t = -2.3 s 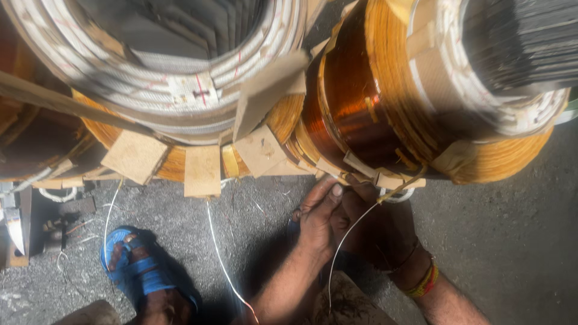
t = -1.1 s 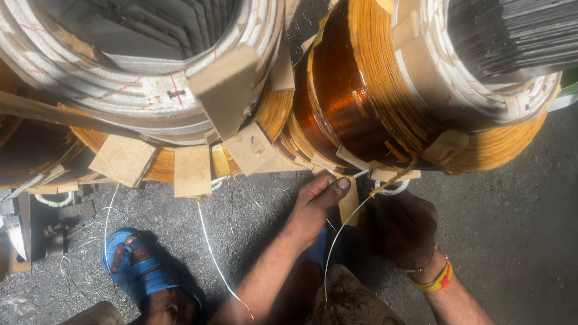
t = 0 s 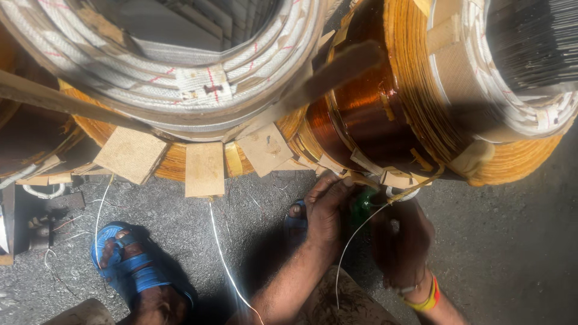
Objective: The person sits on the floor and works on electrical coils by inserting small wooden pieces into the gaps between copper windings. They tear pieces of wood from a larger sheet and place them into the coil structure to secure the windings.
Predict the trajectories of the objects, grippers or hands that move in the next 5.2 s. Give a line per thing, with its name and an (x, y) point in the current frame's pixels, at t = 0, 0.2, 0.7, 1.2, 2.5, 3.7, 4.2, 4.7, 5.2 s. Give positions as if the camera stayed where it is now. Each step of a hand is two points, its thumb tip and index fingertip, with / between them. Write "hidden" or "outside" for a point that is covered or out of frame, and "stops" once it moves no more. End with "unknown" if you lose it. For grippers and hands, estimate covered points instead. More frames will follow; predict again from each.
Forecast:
left hand: (345, 183)/(351, 180) (344, 185)/(349, 179) (342, 191)/(347, 176) (350, 186)/(347, 192) (349, 199)/(360, 211) (348, 202)/(355, 184) (353, 186)/(354, 185) (354, 183)/(346, 205) (359, 183)/(365, 176)
right hand: (377, 206)/(378, 199) (352, 233)/(352, 213) (347, 211)/(352, 186) (374, 214)/(378, 212) (355, 196)/(357, 179) (352, 220)/(360, 199) (358, 219)/(359, 201) (382, 201)/(392, 183) (382, 200)/(400, 177)

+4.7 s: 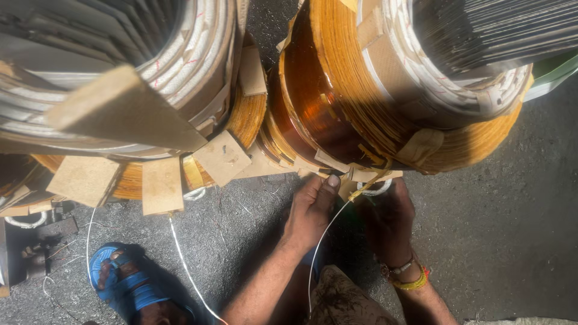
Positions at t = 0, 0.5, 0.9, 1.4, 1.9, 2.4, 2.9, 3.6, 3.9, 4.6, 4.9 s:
left hand: (334, 180)/(330, 203) (336, 181)/(344, 173) (339, 193)/(345, 185) (336, 188)/(344, 183) (325, 195)/(340, 175) (334, 188)/(335, 182) (335, 183)/(338, 196) (342, 190)/(335, 169) (342, 192)/(335, 171) (337, 185)/(334, 170) (334, 176)/(338, 175)
right hand: (364, 197)/(371, 178) (361, 196)/(377, 171) (366, 183)/(362, 175) (347, 217)/(354, 214) (327, 212)/(336, 198) (359, 219)/(362, 213) (356, 183)/(368, 166) (381, 223)/(395, 210) (353, 225)/(352, 215) (338, 224)/(346, 209) (342, 229)/(354, 210)

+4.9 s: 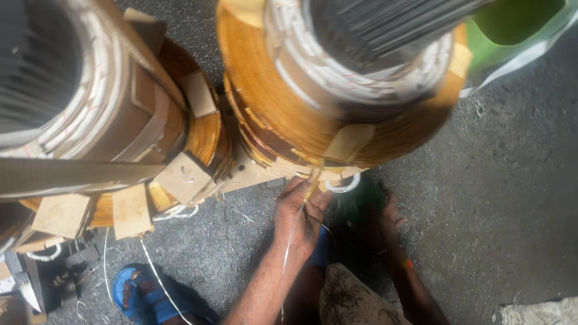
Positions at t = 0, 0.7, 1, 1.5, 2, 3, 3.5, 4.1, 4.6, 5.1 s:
left hand: (309, 173)/(316, 171) (308, 178)/(309, 179) (307, 176)/(312, 175) (306, 180)/(312, 179) (304, 178)/(311, 178) (312, 185)/(316, 182) (313, 195)/(317, 181) (312, 180)/(316, 178) (322, 174)/(323, 167) (318, 180)/(322, 168)
right hand: (351, 223)/(362, 202) (360, 196)/(382, 171) (327, 212)/(323, 192) (331, 219)/(320, 201) (360, 193)/(366, 184) (336, 215)/(342, 212) (327, 218)/(342, 219) (318, 207)/(322, 200) (347, 204)/(345, 201) (348, 195)/(347, 178)

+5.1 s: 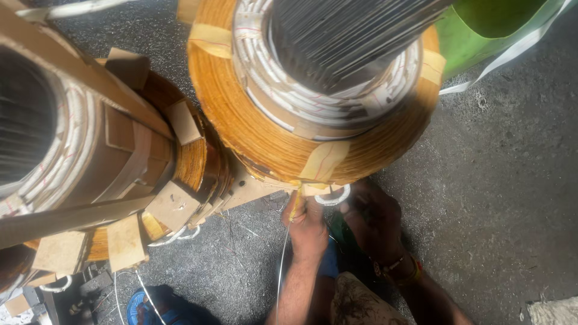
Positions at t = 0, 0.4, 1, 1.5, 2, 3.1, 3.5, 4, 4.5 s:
left hand: (315, 191)/(319, 179) (319, 193)/(315, 178) (302, 187)/(304, 177) (321, 209)/(315, 189) (309, 190)/(311, 182) (295, 183)/(304, 189) outside/(261, 321) outside outside
right hand: (346, 204)/(343, 187) (344, 189)/(334, 182) (332, 187)/(320, 181) (345, 200)/(342, 191) (351, 178)/(358, 174) (439, 256)/(411, 232) (454, 314)/(460, 289) outside outside

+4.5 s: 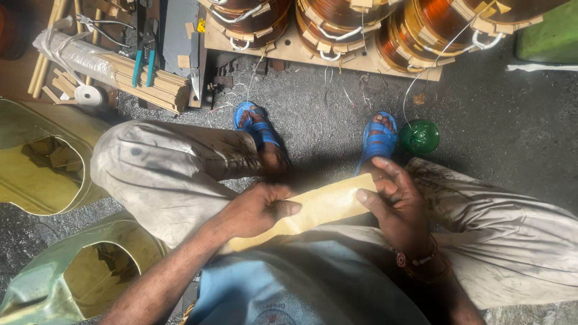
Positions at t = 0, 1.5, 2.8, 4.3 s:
long yellowish paper strip: (303, 211) (214, 231) (462, 194) (464, 206)
rectangular yellowish paper piece: hidden (337, 176) (317, 104) (317, 104)
left hand: (302, 207)/(298, 199) (208, 207)/(215, 212) (445, 171)/(447, 171) (451, 194)/(445, 150)
right hand: (363, 194)/(375, 162) (391, 171)/(403, 153) (500, 206)/(550, 190) (505, 209)/(566, 188)

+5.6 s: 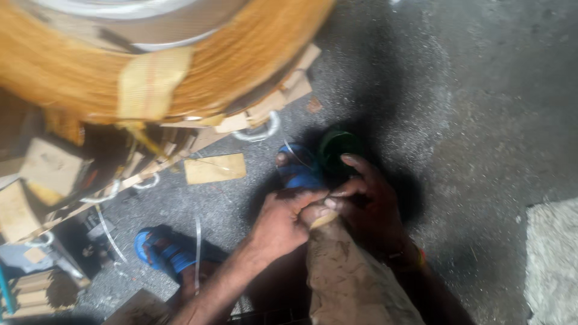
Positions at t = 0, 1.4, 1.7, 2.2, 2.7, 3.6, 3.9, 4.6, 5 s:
long yellowish paper strip: (324, 218) (257, 193) (261, 206) (258, 217) (261, 169) (249, 165) (251, 161) (251, 158) (250, 153)
left hand: (326, 216)/(329, 197) (257, 185)/(269, 172) (263, 191)/(275, 175) (263, 202)/(275, 186) (256, 149)/(259, 130) (256, 149)/(272, 138) (252, 147)/(269, 134) (253, 150)/(264, 135) (260, 146)/(265, 131)
right hand: (334, 209)/(342, 167) (321, 189)/(326, 170) (277, 186)/(266, 183) (266, 191)/(255, 183) (295, 184)/(276, 189) (265, 146)/(258, 129) (273, 143)/(264, 135) (266, 151)/(252, 127) (258, 153)/(245, 135)

